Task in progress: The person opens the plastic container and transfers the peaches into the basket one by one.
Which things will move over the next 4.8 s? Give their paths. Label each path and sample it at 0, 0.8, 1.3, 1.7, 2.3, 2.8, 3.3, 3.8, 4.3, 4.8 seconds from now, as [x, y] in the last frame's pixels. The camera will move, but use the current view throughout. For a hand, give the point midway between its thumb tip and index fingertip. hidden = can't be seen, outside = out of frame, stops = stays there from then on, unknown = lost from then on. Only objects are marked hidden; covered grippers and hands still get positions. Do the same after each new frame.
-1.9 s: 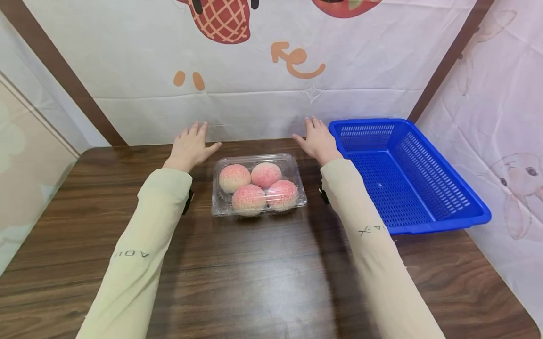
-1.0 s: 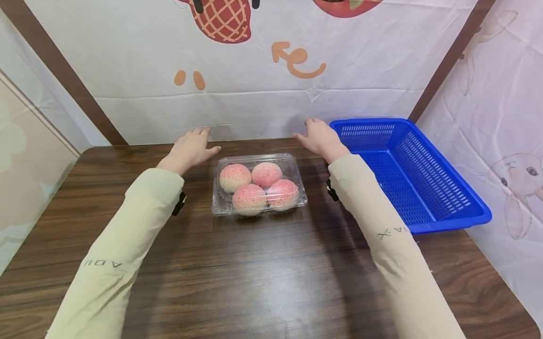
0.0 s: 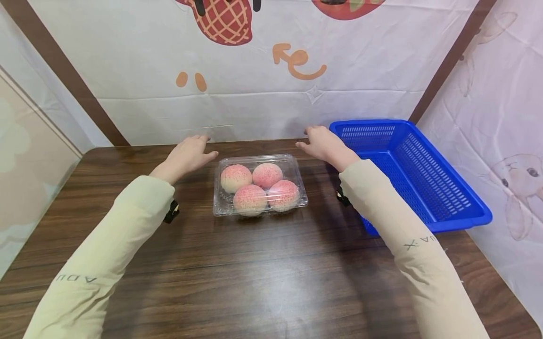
left hand: [202, 145] [204, 149] [204, 155] [204, 157] [205, 163] unknown
right hand: [290, 140] [287, 150] [289, 157] [291, 160] [292, 166] [292, 168] [292, 172] [293, 176] [293, 180] [294, 183]

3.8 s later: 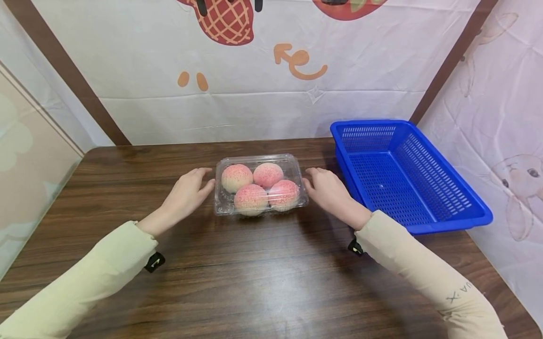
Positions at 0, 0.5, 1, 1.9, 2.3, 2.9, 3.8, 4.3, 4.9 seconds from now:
left hand: [202, 175] [202, 178] [200, 183] [204, 189] [204, 193] [204, 196] [203, 193] [205, 197] [205, 201]
right hand: [294, 176] [294, 180] [295, 182] [294, 188] [293, 190] stops

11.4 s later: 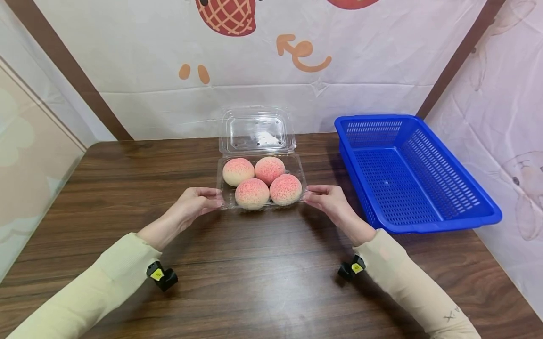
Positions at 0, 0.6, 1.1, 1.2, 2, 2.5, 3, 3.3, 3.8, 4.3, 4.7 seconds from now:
right hand: [296, 193] [296, 192] [295, 189] [295, 187] [284, 183] [278, 185] [273, 186] [271, 186] [269, 187] [266, 188] [264, 190]

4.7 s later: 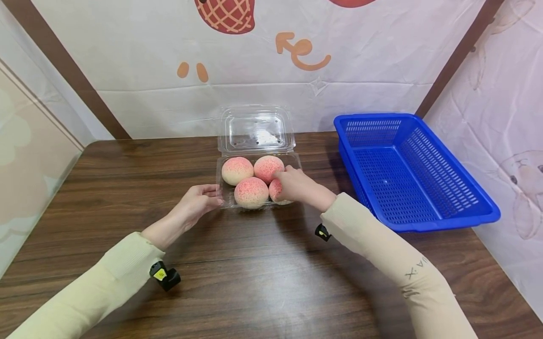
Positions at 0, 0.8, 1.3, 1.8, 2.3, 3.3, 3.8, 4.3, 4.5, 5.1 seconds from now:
pink and cream peach: [283, 189] [283, 190] [283, 189] [283, 189] [284, 188] [285, 181] [284, 174] [284, 168] [284, 163] [285, 158]
right hand: [263, 190] [262, 195] [264, 195] [264, 195] [264, 192] [266, 182] [264, 175] [263, 170] [262, 167] [264, 160]

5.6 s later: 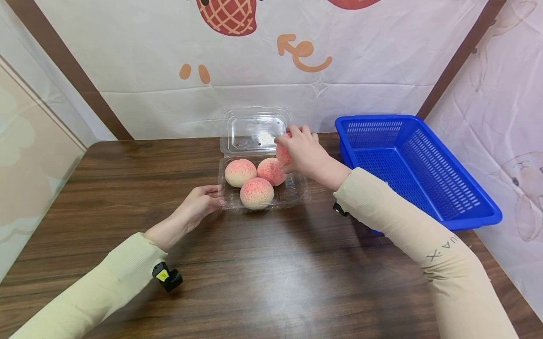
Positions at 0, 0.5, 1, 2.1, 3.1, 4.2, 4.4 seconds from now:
pink and cream peach: [288, 153] [293, 148] [296, 144] [309, 134] [327, 129] [338, 127] [341, 127]
right hand: [268, 157] [271, 154] [275, 150] [288, 141] [305, 134] [317, 130] [320, 131]

